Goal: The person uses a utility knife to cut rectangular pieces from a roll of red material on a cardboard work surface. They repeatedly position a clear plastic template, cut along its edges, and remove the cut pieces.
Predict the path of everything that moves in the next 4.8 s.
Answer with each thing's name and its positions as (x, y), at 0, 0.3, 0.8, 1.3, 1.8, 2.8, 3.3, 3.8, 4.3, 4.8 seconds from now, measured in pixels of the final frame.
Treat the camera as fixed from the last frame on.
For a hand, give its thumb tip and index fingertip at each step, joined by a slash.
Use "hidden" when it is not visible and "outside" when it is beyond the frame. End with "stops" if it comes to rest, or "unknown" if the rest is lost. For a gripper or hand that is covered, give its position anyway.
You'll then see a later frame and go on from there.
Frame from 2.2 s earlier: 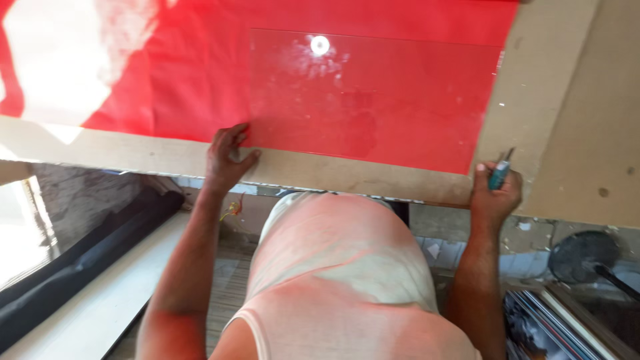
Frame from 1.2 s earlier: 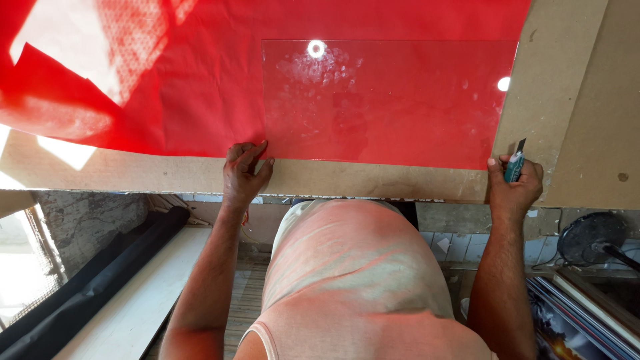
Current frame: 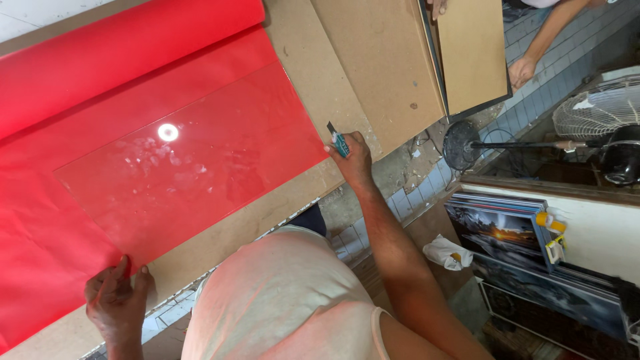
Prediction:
teal and red utility knife: (340, 144) (339, 142) (340, 141) (339, 141) (340, 141) (340, 140) (369, 124) (242, 71) (75, 129) (75, 136)
clear rectangular template: (200, 160) (199, 157) (199, 158) (199, 157) (200, 154) (200, 158) (202, 158) (183, 156) stops
left hand: (145, 272)/(126, 263) (143, 272)/(124, 263) (142, 270)/(123, 262) (143, 269)/(123, 261) (142, 269)/(124, 261) (142, 270)/(122, 261) (133, 259)/(114, 256) (179, 162)/(111, 162) (146, 161)/(101, 160) (149, 167)/(105, 163)
right hand: (327, 148)/(332, 141) (327, 148)/(333, 140) (326, 147)/(333, 139) (326, 146)/(333, 138) (326, 145)/(334, 137) (327, 145)/(336, 137) (358, 118)/(360, 109) (237, 73)/(227, 60) (77, 133)/(44, 128) (78, 139)/(49, 137)

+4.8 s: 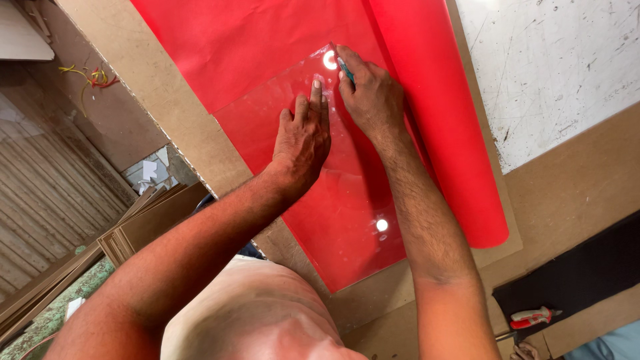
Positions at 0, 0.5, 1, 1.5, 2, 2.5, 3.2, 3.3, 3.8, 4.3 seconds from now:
teal and red utility knife: (346, 71) (347, 76) (390, 179) (429, 263) (439, 286) outside (196, 125) (198, 106) (275, 37) (232, 82)
left hand: (311, 133)/(316, 95) (309, 136)/(313, 99) (311, 167)/(316, 98) (307, 170)/(316, 96) (303, 173)/(310, 97) (303, 180)/(316, 133) (274, 116)/(309, 115) (269, 111)/(312, 115) (274, 110)/(304, 115) (279, 98)/(305, 116)
right hand: (342, 74)/(345, 46) (343, 76)/(342, 48) (388, 179)/(387, 153) (423, 258)/(424, 238) (432, 283)/(436, 264) outside (177, 126)/(197, 127) (194, 95)/(222, 98) (269, 39)/(300, 35) (264, 35)/(291, 41)

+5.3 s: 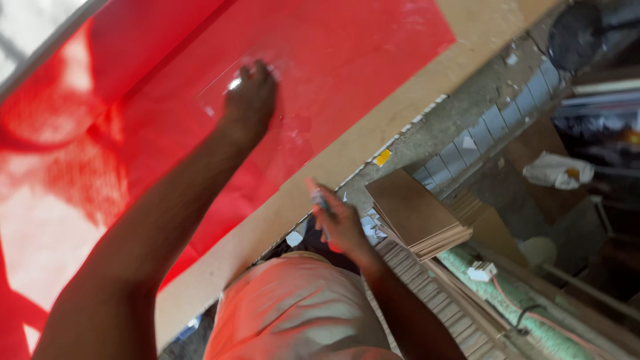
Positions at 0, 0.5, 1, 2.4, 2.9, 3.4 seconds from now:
teal and red utility knife: (322, 203) (457, 117) (442, 59) (331, 154) (281, 215) (394, 191)
left hand: (260, 114)/(264, 74) (347, 88)/(367, 40) (368, 54)/(409, 27) unknown
right hand: (313, 208)/(314, 183) (467, 103)/(480, 88) (450, 46)/(476, 26) (334, 145)/(354, 123) (279, 213)/(286, 189) (394, 180)/(414, 165)

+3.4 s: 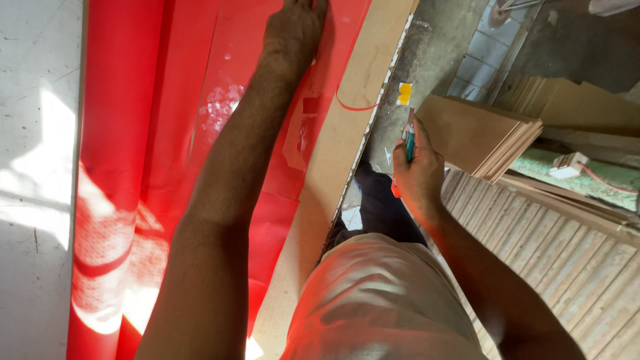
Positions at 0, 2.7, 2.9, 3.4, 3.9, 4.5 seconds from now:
teal and red utility knife: (408, 148) outside stops
clear rectangular template: (272, 80) (272, 80) (272, 80) (272, 83) (289, 39) (293, 20)
red rectangular piece: (272, 80) outside outside outside outside outside
left hand: (310, 54)/(312, 0) (337, 40)/(312, 62) (346, 21)/(322, 46) (341, 12)/(315, 42) (278, 134)/(262, 154) (266, 160)/(249, 169)
right hand: (398, 141)/(411, 114) outside outside outside outside outside

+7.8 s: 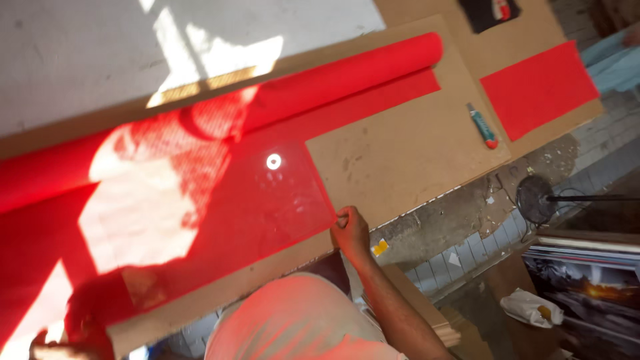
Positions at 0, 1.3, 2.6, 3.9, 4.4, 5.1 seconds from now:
clear rectangular template: (215, 230) (217, 234) (225, 226) (244, 220) (239, 223) (221, 230)
left hand: (75, 309)/(34, 320) (162, 317)/(134, 310) (157, 317)/(130, 307) (139, 324)/(122, 314) (139, 325)/(123, 315) (141, 327)/(125, 319)
right hand: (335, 223)/(341, 214) (330, 230)/(330, 222) (328, 231)/(327, 225) (330, 235)/(330, 232) (326, 235)/(326, 231) (323, 232)/(324, 228)

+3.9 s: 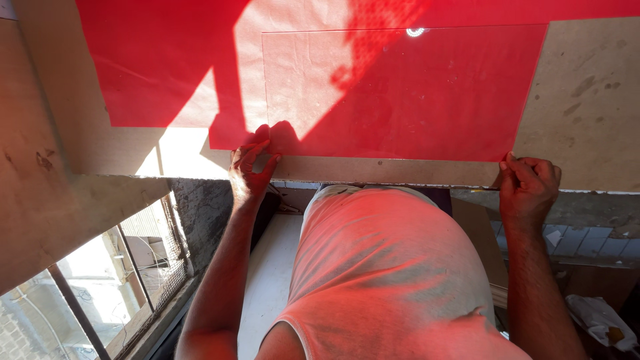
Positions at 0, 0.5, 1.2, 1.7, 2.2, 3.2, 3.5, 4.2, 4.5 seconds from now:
teal and red utility knife: outside outside outside outside outside outside outside (403, 25) (270, 27)
clear rectangular template: (395, 94) (389, 94) (367, 94) (363, 88) (356, 95) (363, 93) stops
left hand: (278, 158)/(268, 142) (279, 159)/(268, 143) (278, 160)/(268, 147) (288, 155)/(281, 143) (298, 148)/(291, 140) (316, 141)/(302, 136) (321, 150)/(290, 140) (367, 98)/(294, 67) (330, 93)/(286, 63)
right hand: (504, 166)/(506, 162) (504, 165)/(509, 161) (509, 161)/(515, 158) (524, 159)/(530, 163) (526, 160)/(534, 158) outside outside (409, 40)/(389, 6) (270, 24)/(249, 5)

